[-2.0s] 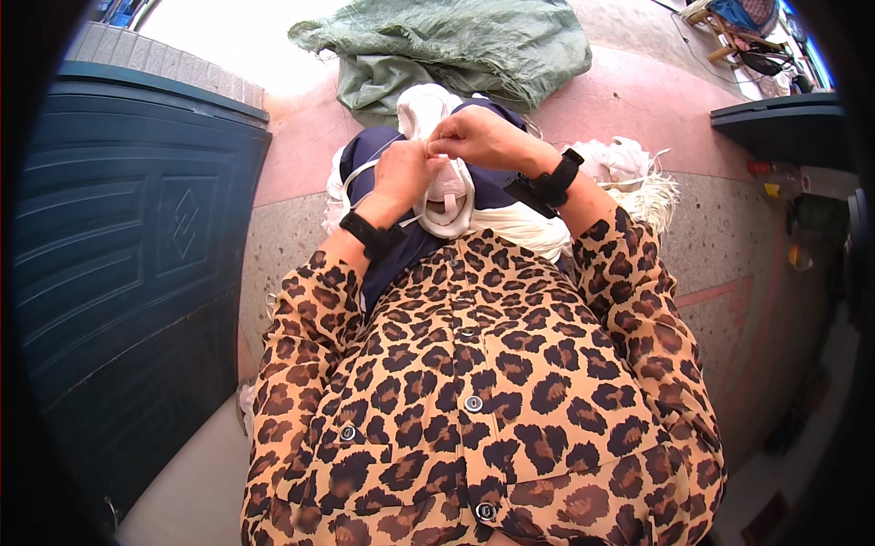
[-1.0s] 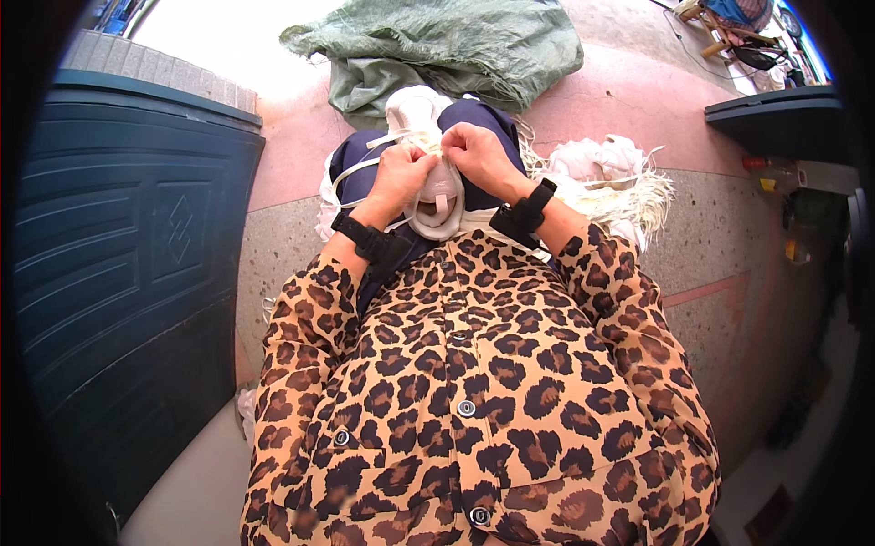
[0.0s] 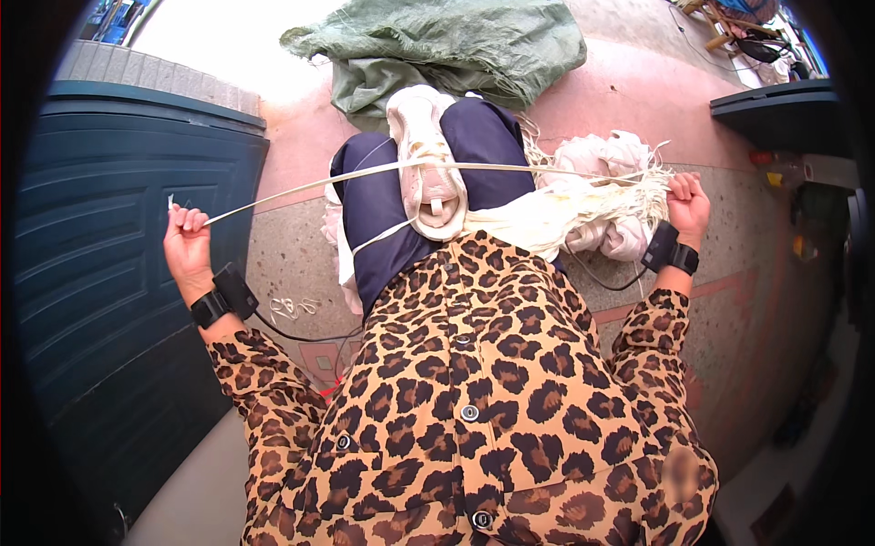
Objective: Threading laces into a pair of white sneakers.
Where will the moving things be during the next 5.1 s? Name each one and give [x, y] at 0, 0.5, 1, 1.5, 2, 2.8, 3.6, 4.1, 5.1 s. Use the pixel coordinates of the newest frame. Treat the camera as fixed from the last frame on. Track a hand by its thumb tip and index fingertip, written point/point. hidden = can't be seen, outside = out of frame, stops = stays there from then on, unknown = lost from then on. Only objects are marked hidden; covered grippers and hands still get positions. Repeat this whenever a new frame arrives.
white shoelace: [428, 162] [429, 162] [428, 156] [430, 157] [440, 151] [440, 145] [426, 153] stops
left hand: [172, 204]/[178, 203] [390, 181]/[395, 180] [404, 176]/[398, 177] [417, 176]/[407, 178] [423, 158]/[420, 149] [450, 116]/[443, 108] [406, 168]/[399, 136] [394, 151]/[389, 134] [326, 136]/[331, 144]
right hand: [693, 174]/[696, 180] [469, 176]/[466, 172] [468, 166]/[464, 162] [467, 169]/[469, 164] [469, 170]/[470, 169] [462, 101]/[455, 104] [427, 178]/[414, 181] [441, 162]/[440, 172] [487, 161]/[479, 156]

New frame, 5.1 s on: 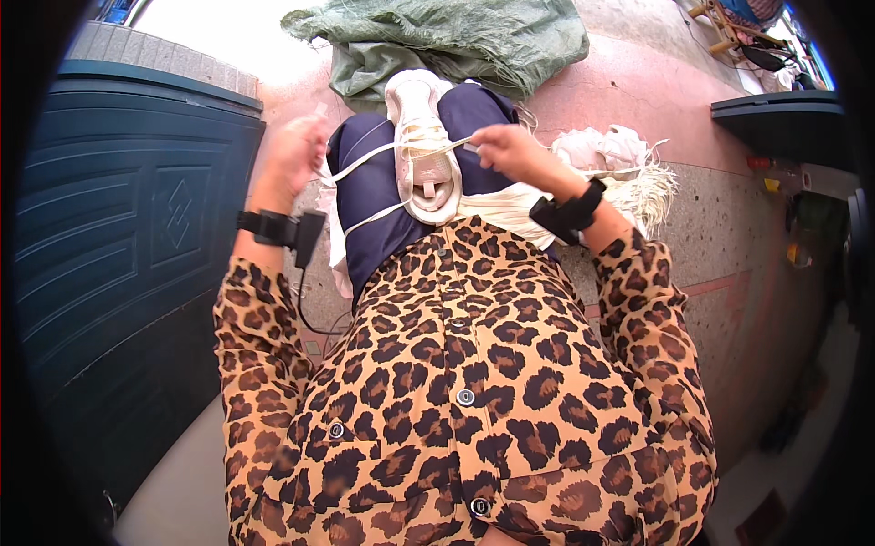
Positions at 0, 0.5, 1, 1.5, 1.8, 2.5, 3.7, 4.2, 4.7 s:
white sneaker: hidden hidden hidden hidden hidden hidden [261, 186] [323, 119] [316, 139]
left hand: [318, 116]/[324, 124] [397, 167]/[399, 172] [394, 167]/[389, 173] [411, 174]/[400, 171] [399, 178]/[397, 173] [421, 102]/[419, 105] [225, 227]/[224, 237] [316, 152]/[304, 160] [306, 164]/[299, 172]
right hand: [483, 144]/[475, 139] [472, 156]/[474, 155] [461, 163]/[460, 160] [458, 162]/[462, 158] [459, 157]/[458, 151] [438, 103]/[442, 105] [500, 202]/[507, 204] [502, 202]/[504, 201] [494, 145]/[485, 156]

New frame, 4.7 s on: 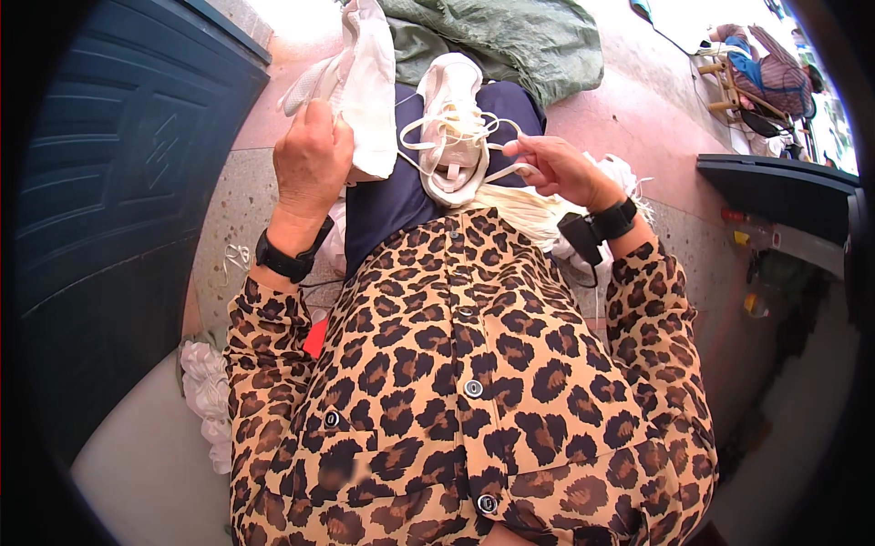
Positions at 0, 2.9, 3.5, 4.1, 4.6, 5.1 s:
white sneaker: [355, 93] [446, 122] [442, 125] [442, 124] [444, 129] [449, 122]
white shoelace: hidden [540, 134] [501, 106] [537, 177] [505, 134] [475, 135]
left hand: [337, 116]/[327, 122] [440, 200]/[450, 186] [421, 154]/[408, 150] [424, 150]/[409, 152] [414, 157]/[403, 154] [447, 133]/[444, 161]
right hand: [521, 145]/[509, 153] [511, 149]/[510, 144] [464, 141]/[466, 111] [455, 141]/[446, 125] [461, 165]/[478, 161] [473, 173]/[463, 156]

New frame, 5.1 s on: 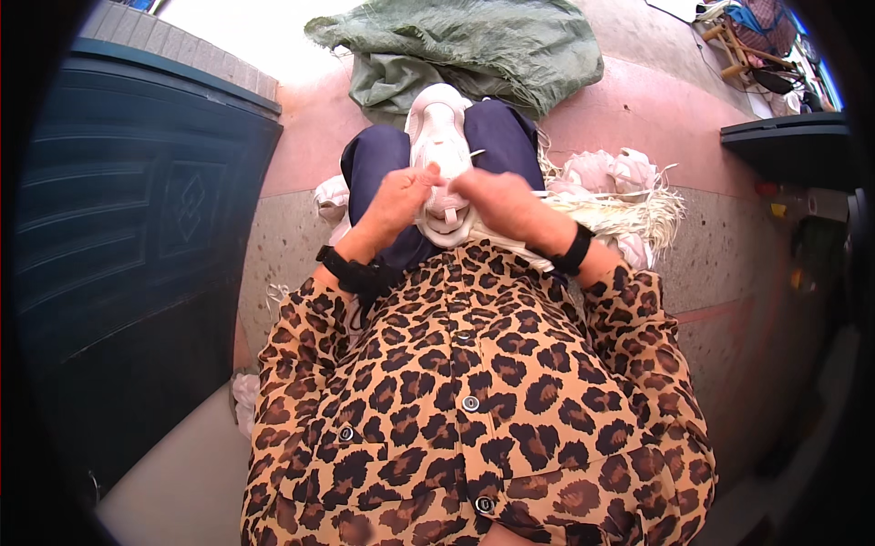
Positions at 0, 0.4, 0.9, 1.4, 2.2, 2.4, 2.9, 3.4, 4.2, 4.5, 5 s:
white shoelace: [465, 164] [461, 181] [493, 176] [450, 147] [448, 145] [448, 145] [447, 144] [442, 144] [448, 139] [472, 131] [441, 141]
left hand: [435, 168]/[441, 194] [458, 178]/[448, 188] [435, 148]/[429, 143] [442, 143]/[434, 142] [444, 145]/[435, 144] [444, 144]/[434, 144] [442, 145]/[433, 146] [437, 148]/[429, 142] [133, 203]/[135, 213] [82, 289]/[83, 279] [409, 164]/[414, 158]
right hand: [470, 201]/[457, 186] [468, 170]/[466, 181] [477, 117]/[472, 122] [462, 139]/[465, 142] [464, 137]/[467, 141] [459, 136]/[463, 141] [456, 136]/[459, 140] [457, 136]/[453, 137] [634, 157]/[624, 150] [811, 188]/[813, 191] [481, 148]/[477, 150]

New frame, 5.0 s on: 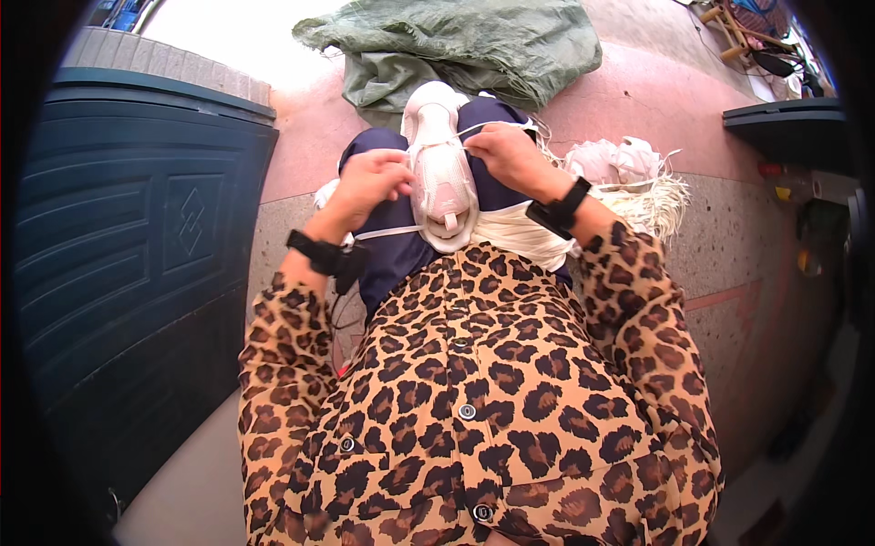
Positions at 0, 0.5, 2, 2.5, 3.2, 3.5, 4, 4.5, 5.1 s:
white shoelace: [435, 143] [435, 145] [438, 152] [435, 154] [474, 126] [460, 134] [464, 134] [452, 135] [492, 94]
left hand: [404, 168]/[409, 161] [405, 155]/[402, 155] [413, 167]/[413, 158] [412, 163]/[414, 154] [418, 157]/[416, 151] [432, 183]/[438, 165] [462, 157]/[461, 161] [428, 157]/[432, 153] [403, 123]/[397, 123]
right hand: [476, 148]/[472, 150] [471, 144]/[470, 147] [468, 157]/[464, 154] [460, 165]/[459, 160] [432, 161]/[435, 162] [460, 196]/[470, 196] [476, 145]/[459, 143] [463, 151]/[449, 148] unknown

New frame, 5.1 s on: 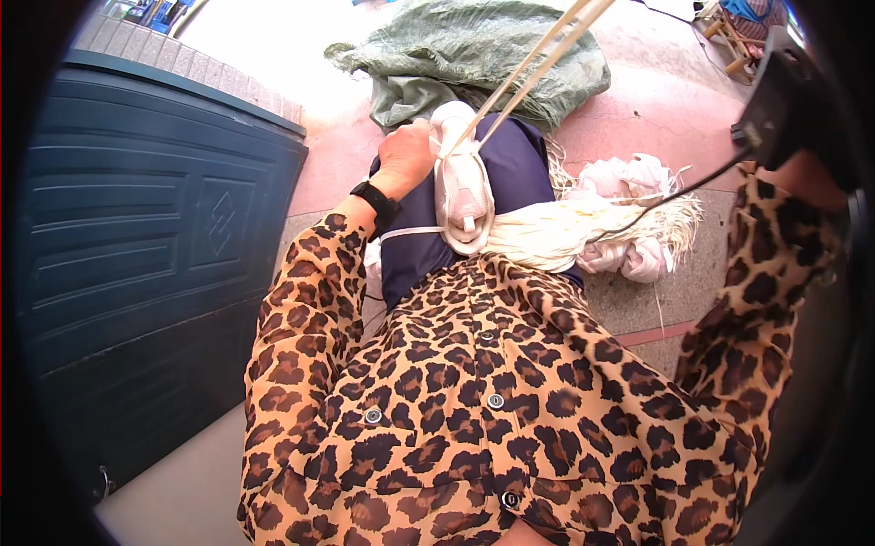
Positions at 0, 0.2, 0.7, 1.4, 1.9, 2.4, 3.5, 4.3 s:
white shoelace: [506, 93] [501, 98] [524, 90] [482, 86] [475, 99] [445, 160] [453, 167] [460, 162]
left hand: [428, 139]/[422, 139] [437, 126]/[435, 116] [472, 145]/[485, 130] [480, 134]/[483, 118] [450, 167]/[453, 158] [140, 212]/[141, 217] [427, 177]/[424, 176] [438, 175]/[433, 179]

